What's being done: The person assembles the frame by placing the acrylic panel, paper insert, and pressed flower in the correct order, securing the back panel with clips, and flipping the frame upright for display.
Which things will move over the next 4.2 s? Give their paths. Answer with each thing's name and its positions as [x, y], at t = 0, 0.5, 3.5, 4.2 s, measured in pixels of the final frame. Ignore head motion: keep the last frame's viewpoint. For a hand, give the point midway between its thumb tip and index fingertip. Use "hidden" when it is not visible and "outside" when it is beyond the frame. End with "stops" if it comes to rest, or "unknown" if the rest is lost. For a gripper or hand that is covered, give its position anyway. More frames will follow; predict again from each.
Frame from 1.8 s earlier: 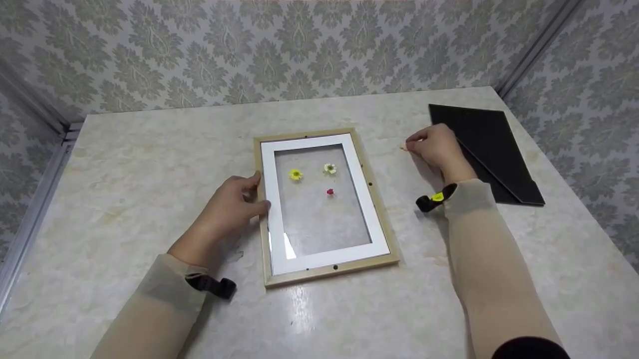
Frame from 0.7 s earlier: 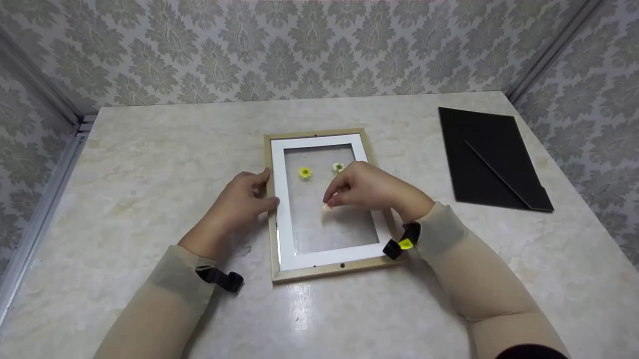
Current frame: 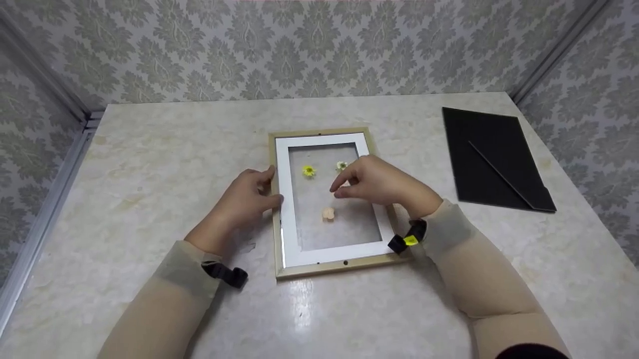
black back panel with stand: [495, 158] [495, 158] hidden [380, 144]
right hand: [329, 193] [430, 152] unknown

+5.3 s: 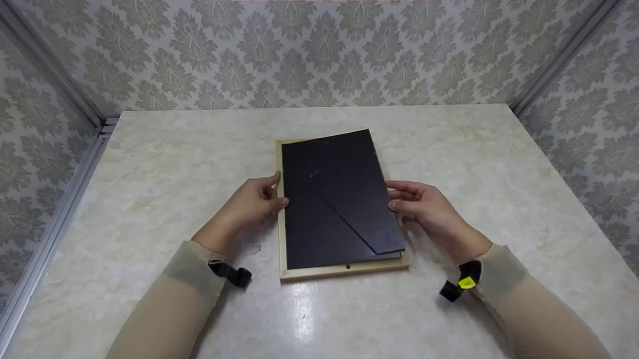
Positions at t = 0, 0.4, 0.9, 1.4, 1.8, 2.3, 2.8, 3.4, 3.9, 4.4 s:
left hand: [280, 183] [280, 183] [281, 184] [280, 185] [280, 185] [280, 184] [281, 184] [280, 205] [279, 206] [281, 182]
right hand: [380, 192] [375, 204] [373, 205] [368, 187] [367, 184] [365, 185] [365, 187] [365, 188] [369, 178] [368, 179]

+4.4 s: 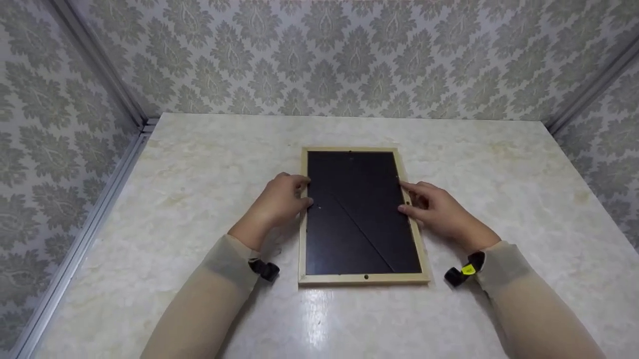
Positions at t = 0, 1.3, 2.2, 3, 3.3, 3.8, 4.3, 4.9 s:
left hand: [305, 188] [299, 175] [301, 168] [305, 170] [309, 161] [310, 182] [336, 241] [325, 233]

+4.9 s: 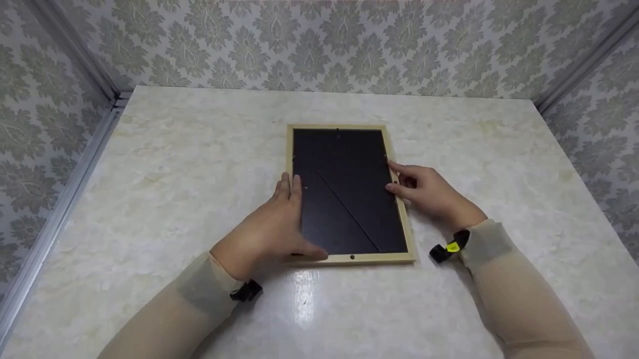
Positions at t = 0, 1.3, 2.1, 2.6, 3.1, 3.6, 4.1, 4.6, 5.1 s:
left hand: [310, 213] [304, 213] [315, 234] stops
right hand: [379, 172] [378, 171] [348, 140] stops

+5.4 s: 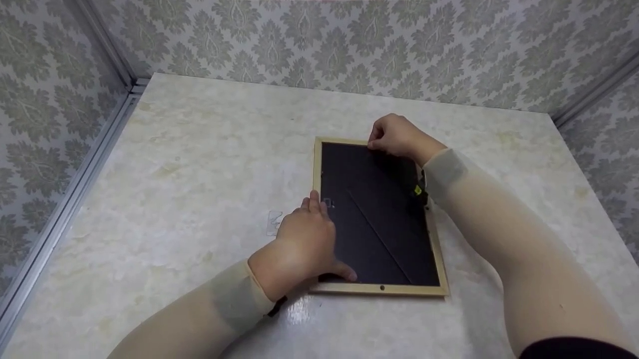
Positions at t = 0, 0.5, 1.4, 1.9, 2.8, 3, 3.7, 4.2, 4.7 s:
left hand: [333, 237] [333, 238] [307, 225] [311, 223] [312, 223] [311, 217] [317, 217] [317, 232] [310, 227]
right hand: [364, 146] [367, 145] [423, 210] [421, 211] [422, 214] [422, 214] [420, 220] stops

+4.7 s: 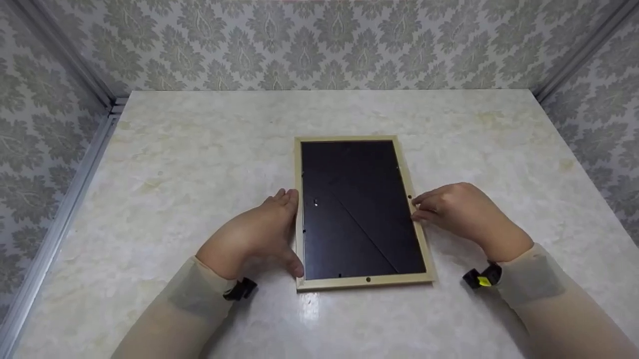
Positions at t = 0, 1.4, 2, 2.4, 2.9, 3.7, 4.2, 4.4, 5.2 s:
black back panel with stand: [357, 205] [357, 205] [357, 205] [357, 205] [357, 206] [375, 157] [364, 143] [355, 132] [341, 109]
wooden picture frame: [357, 206] [357, 206] [357, 206] [357, 206] [357, 206] [375, 156] [364, 143] [355, 132] [342, 109]
left hand: [294, 227] [295, 228] [295, 227] [295, 228] [295, 224] [308, 197] [301, 193] [295, 186] [281, 168]
right hand: [407, 213] [411, 216] [407, 213] [382, 220] [369, 217] [388, 186] [402, 172] [406, 180] [403, 173]

